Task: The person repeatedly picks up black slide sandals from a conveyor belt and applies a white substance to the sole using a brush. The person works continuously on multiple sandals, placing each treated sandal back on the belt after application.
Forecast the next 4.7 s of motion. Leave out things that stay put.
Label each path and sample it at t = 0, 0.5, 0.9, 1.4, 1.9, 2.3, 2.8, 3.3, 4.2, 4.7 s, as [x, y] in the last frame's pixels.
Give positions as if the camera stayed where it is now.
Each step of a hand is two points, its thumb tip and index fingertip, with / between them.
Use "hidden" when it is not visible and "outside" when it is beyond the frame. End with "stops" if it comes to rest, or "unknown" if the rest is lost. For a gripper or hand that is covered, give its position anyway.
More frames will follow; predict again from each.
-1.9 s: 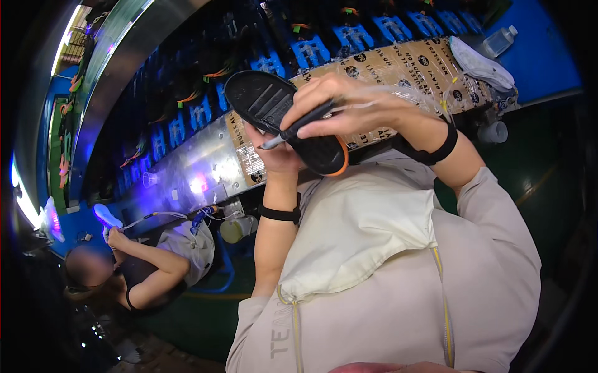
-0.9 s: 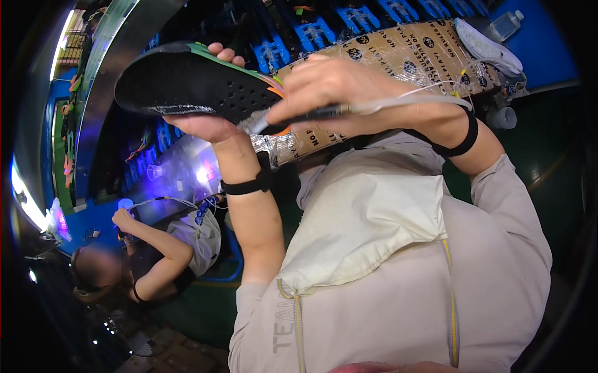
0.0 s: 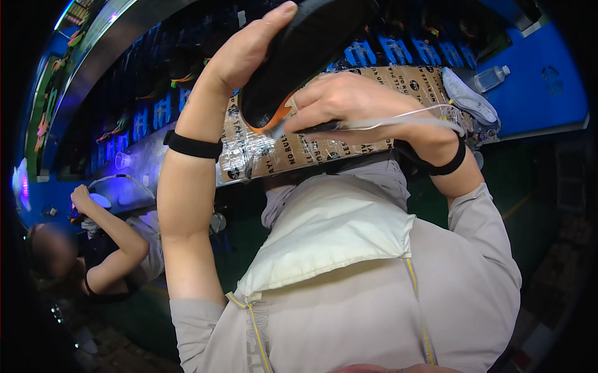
black sandal sole with orange and green trim: [297, 54] [251, 58] [258, 158] [283, 123] [273, 118] [267, 119] [249, 102] [221, 88] [220, 72] [266, 73]
black glue brush with clear tube: [313, 127] [325, 109] [342, 90] [295, 77] [293, 97] [281, 83] [272, 136] [282, 149] [324, 162] [315, 150]
left hand: [270, 10]/[298, 15] [207, 26]/[247, 21] [223, 144]/[267, 148] [254, 124]/[282, 105] [247, 117]/[273, 96] [239, 115]/[266, 87] [228, 122]/[272, 91] [203, 101]/[241, 69] [161, 78]/[245, 36] [233, 38]/[274, 35]
right hand: [311, 138]/[287, 127] [319, 129]/[303, 114] [331, 94]/[325, 88] [284, 82]/[283, 73] [287, 105]/[283, 91] [273, 96]/[265, 74] [272, 151]/[258, 142] [281, 159]/[263, 149] [316, 173]/[296, 163] [312, 163]/[287, 152]

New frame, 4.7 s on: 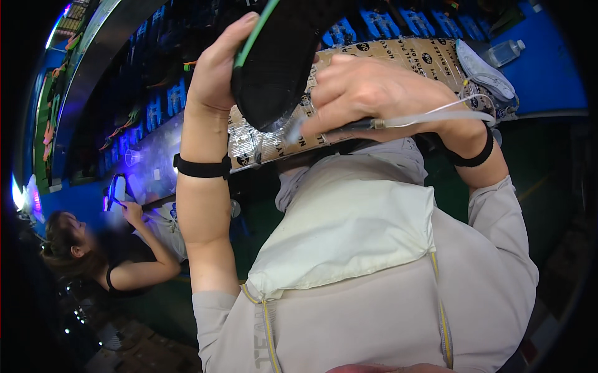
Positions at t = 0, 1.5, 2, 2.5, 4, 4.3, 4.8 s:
black sandal sole with orange and green trim: [278, 51] [275, 81] [269, 76] [253, 97] hidden hidden hidden
black sandal sole with orange and green trim: hidden hidden hidden hidden hidden [56, 119] [66, 97]
black glue brush with clear tube: [336, 128] [334, 65] [350, 72] [376, 61] [385, 72] [388, 76] [382, 71]
left hand: [239, 19]/[283, 12] [238, 84]/[272, 66] [246, 82]/[257, 59] [223, 112]/[256, 90] [59, 107]/[50, 111] [59, 110]/[59, 111] [53, 92]/[50, 105]
right hand: [334, 141]/[307, 131] [322, 71]/[312, 67] [332, 79]/[328, 73] [370, 63]/[369, 52] [383, 76]/[381, 65] [387, 80]/[384, 72] [379, 70]/[374, 64]

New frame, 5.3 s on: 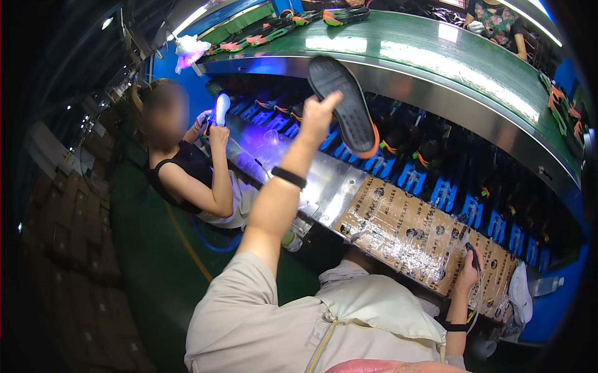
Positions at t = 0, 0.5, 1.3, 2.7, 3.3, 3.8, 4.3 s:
black sandal sole with orange and green trim: [344, 105] [407, 225] [411, 221] [398, 186] [410, 165] [447, 194] [438, 192]
black glue brush with clear tube: [473, 256] [457, 243] [435, 260] [423, 237] [427, 240] [432, 237] [423, 251]
left hand: [337, 93]/[342, 93] [391, 192]/[419, 199] [396, 189]/[422, 196] [373, 158]/[420, 168] [371, 130]/[440, 152] [454, 149]/[470, 164] [455, 152]/[458, 163]
right hand: [470, 252]/[470, 248] [453, 241]/[452, 234] [429, 262]/[428, 253] [412, 247]/[414, 235] [419, 246]/[418, 233] [424, 244]/[422, 230] [416, 258]/[410, 245]

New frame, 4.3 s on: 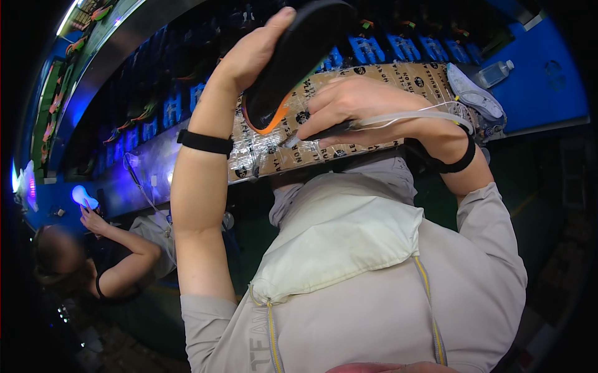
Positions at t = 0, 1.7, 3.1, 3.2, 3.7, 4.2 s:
black sandal sole with orange and green trim: [294, 61] [280, 123] [225, 93] [214, 87] [230, 66] [269, 67]
black glue brush with clear tube: [325, 131] [285, 104] [305, 163] [302, 129] [316, 148] [313, 147]
left hand: [277, 9]/[294, 18] [254, 114]/[281, 95] [192, 96]/[237, 64] [182, 96]/[230, 59] [183, 64]/[248, 39] [241, 43]/[270, 45]
right hand: [324, 144]/[304, 137] [280, 106]/[270, 92] [300, 171]/[281, 161] [301, 162]/[283, 150] [313, 163]/[296, 153] [313, 152]/[290, 146]

